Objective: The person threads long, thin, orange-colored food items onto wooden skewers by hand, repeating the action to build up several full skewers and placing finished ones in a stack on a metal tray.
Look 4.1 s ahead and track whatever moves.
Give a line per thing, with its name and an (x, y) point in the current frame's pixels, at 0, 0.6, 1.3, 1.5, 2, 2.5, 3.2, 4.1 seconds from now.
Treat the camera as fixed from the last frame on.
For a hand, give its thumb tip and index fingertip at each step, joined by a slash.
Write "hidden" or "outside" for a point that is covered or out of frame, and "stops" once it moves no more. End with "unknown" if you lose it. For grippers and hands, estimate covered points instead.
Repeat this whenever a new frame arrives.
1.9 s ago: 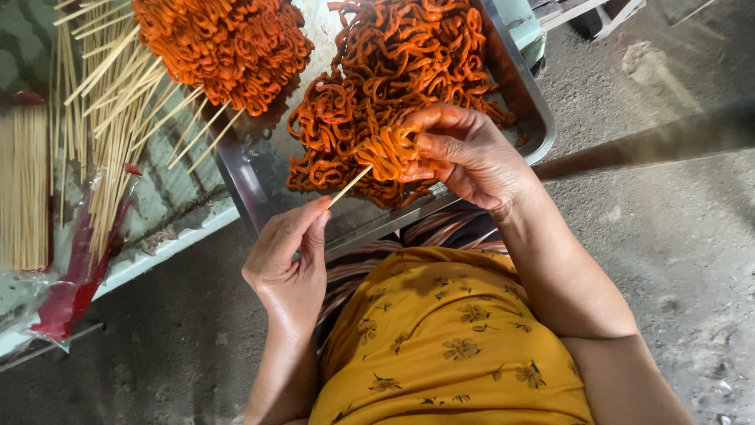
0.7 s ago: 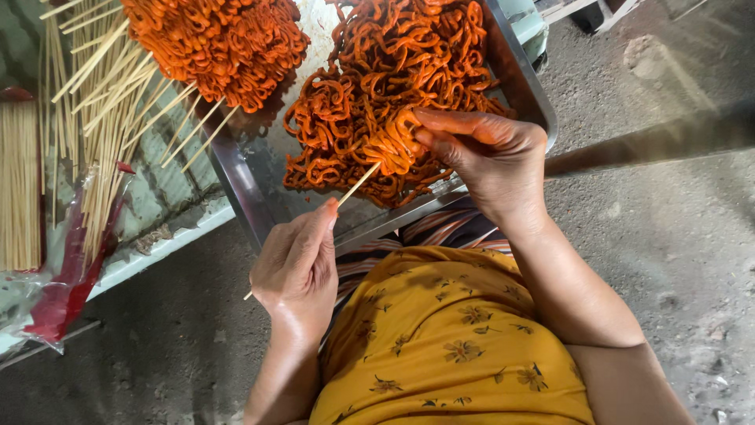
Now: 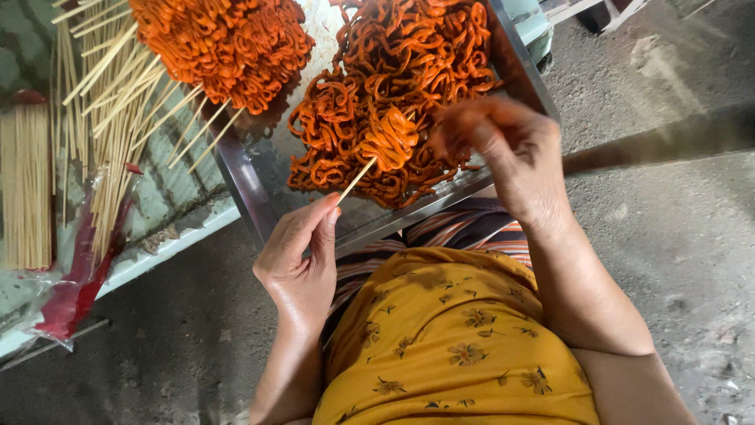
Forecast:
right hand: (463, 121)/(443, 116) (443, 119)/(440, 104) (435, 135)/(438, 110) (429, 138)/(431, 114) (431, 133)/(433, 110) (429, 132)/(432, 106) (434, 135)/(421, 102) (426, 113)/(410, 95)

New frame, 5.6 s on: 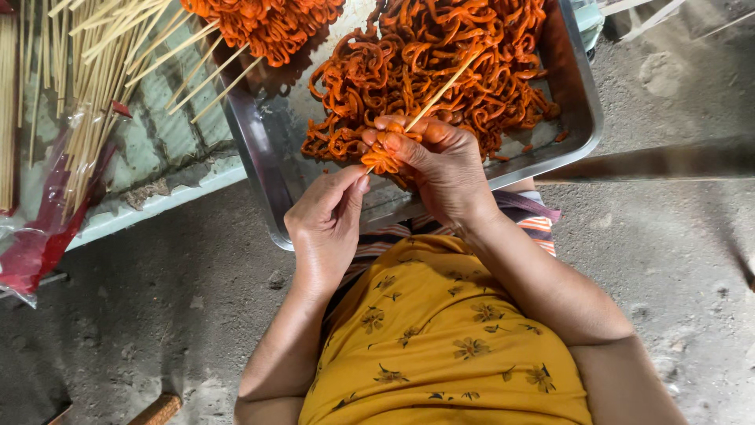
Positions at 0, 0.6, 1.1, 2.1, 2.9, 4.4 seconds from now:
wooden skewer with coiled orange food: (399, 137) (324, 115) (310, 111) (315, 107) (327, 104) (382, 165)
long orange food strand: hidden hidden hidden (430, 106) (492, 60) (453, 117)
left hand: (364, 179)/(362, 168) (306, 171)/(300, 158) (298, 168)/(293, 156) (303, 164)/(299, 151) (314, 161)/(312, 150) (342, 214)/(339, 206)
right hand: (395, 142)/(385, 123) (443, 157)/(440, 141) (430, 120)/(428, 104) (510, 119)/(505, 102) (527, 55)/(513, 21) (466, 83)/(462, 75)

